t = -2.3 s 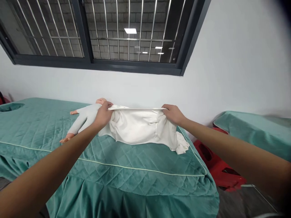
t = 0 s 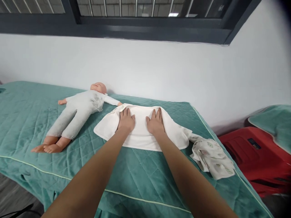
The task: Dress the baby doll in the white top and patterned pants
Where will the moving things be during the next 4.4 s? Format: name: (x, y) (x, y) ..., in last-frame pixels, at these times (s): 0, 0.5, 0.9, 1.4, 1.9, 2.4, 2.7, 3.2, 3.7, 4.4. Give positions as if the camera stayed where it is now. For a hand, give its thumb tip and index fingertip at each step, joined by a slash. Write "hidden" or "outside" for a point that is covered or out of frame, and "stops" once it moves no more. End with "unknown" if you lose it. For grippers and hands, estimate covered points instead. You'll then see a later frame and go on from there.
left hand: (134, 115)/(129, 109) (132, 114)/(126, 107) (131, 113)/(126, 108) (134, 118)/(129, 112) (137, 127)/(133, 120) (125, 126)/(125, 119) (105, 123)/(102, 118) (104, 122)/(103, 122) (103, 124)/(101, 122) (117, 129)/(121, 128)
right hand: (148, 117)/(155, 110) (150, 117)/(156, 110) (149, 117)/(152, 114) (148, 118)/(151, 113) (144, 120)/(144, 112) (146, 121)/(146, 114) (146, 122)/(144, 118) (124, 109)/(128, 108) unknown

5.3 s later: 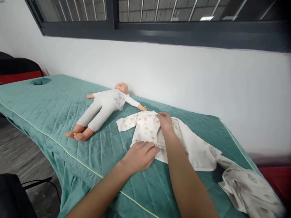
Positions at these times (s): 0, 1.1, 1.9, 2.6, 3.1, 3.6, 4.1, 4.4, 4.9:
left hand: (155, 152)/(159, 150) (128, 117)/(125, 107) (127, 117)/(130, 111) (134, 119)/(133, 115) (141, 121)/(142, 118) (133, 115)/(131, 111) (148, 151)/(150, 141) (145, 151)/(149, 146) (121, 132)/(115, 126)
right hand: (157, 115)/(158, 113) (158, 122)/(151, 116) (159, 121)/(156, 117) (160, 122)/(159, 118) (160, 122)/(158, 119) (160, 122)/(158, 119) (159, 121)/(158, 117) (157, 121)/(157, 117) (148, 117)/(147, 113)

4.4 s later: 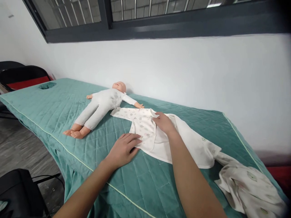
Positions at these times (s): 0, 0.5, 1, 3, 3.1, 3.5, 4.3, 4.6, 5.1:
white patterned baby top: (160, 137) (157, 137) (158, 137) (158, 132) (158, 132) (158, 132) (158, 132) (158, 132) (142, 134)
baby doll: (108, 99) (108, 99) (108, 99) (107, 99) (108, 98) (104, 90) (157, 121) (160, 121) (160, 122)
left hand: (138, 147)/(142, 143) (115, 129)/(109, 123) (127, 135)/(131, 131) (94, 99)/(99, 104) (94, 98)/(101, 103) (88, 89)/(98, 96) (149, 123)/(150, 119) (142, 116)/(145, 123) (138, 119)/(138, 116)
right hand: (154, 118)/(155, 114) (143, 114)/(142, 110) (141, 125)/(141, 116) (121, 88)/(133, 86) (118, 85)/(131, 87) (113, 70)/(127, 72) (162, 97)/(164, 99) (159, 91)/(167, 87) (133, 111)/(136, 107)

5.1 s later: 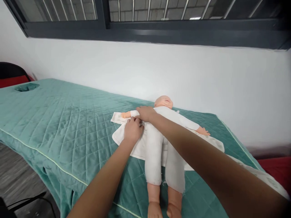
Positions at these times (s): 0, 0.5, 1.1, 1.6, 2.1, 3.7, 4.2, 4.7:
white patterned baby top: (143, 139) (150, 137) (150, 140) (150, 138) (145, 137) (145, 137) (143, 130) (149, 123)
baby doll: (164, 127) (184, 141) (184, 140) (200, 142) stops
left hand: (141, 125)/(140, 122) (132, 118)/(134, 120) (136, 119)/(137, 121) (133, 117)/(132, 118) (131, 119)/(127, 119) (135, 123)/(132, 122) (159, 113)/(155, 117) (178, 133)/(176, 131)
right hand: (135, 116)/(138, 112) (143, 120)/(147, 115) (141, 122)/(147, 119) (179, 116)/(178, 112) (194, 126)/(193, 130) (191, 127)/(189, 127) (185, 127)/(184, 129) (180, 128)/(178, 129)

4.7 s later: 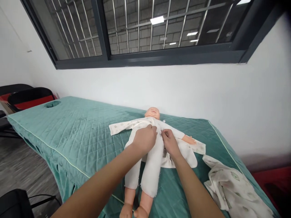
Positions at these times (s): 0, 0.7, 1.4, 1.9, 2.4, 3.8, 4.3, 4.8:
white patterned baby top: (141, 128) (143, 136) (141, 135) (142, 135) (141, 136) (167, 153) (166, 153) (173, 145)
baby doll: (151, 133) (151, 133) (151, 133) (151, 133) (151, 133) (147, 132) (145, 133) (144, 133)
left hand: (156, 134)/(156, 133) (123, 134)/(119, 124) (116, 128)/(114, 121) (128, 157)/(129, 152) (124, 158)/(127, 158) (174, 130)/(178, 129) (173, 134)/(176, 131) (171, 137)/(172, 135)
right hand: (162, 131)/(162, 132) (162, 131)/(162, 133) (161, 131)/(162, 133) (161, 132)/(162, 133) (162, 132)/(162, 133) (166, 140)/(162, 134) (183, 139)/(185, 140) (201, 128)/(205, 133)

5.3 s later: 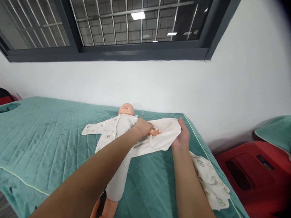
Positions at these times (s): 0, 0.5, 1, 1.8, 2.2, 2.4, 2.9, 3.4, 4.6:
white patterned baby top: (152, 139) (144, 137) (131, 137) (122, 137) (120, 135) (119, 134) (118, 132) (118, 134) (118, 136)
right hand: (179, 117)/(179, 122) (151, 119)/(152, 119) (129, 131)/(132, 122) (126, 129)/(128, 120) (123, 134)/(123, 123) (122, 136)/(123, 123) (128, 148)/(131, 133) (134, 155)/(132, 150) (147, 135)/(146, 134)

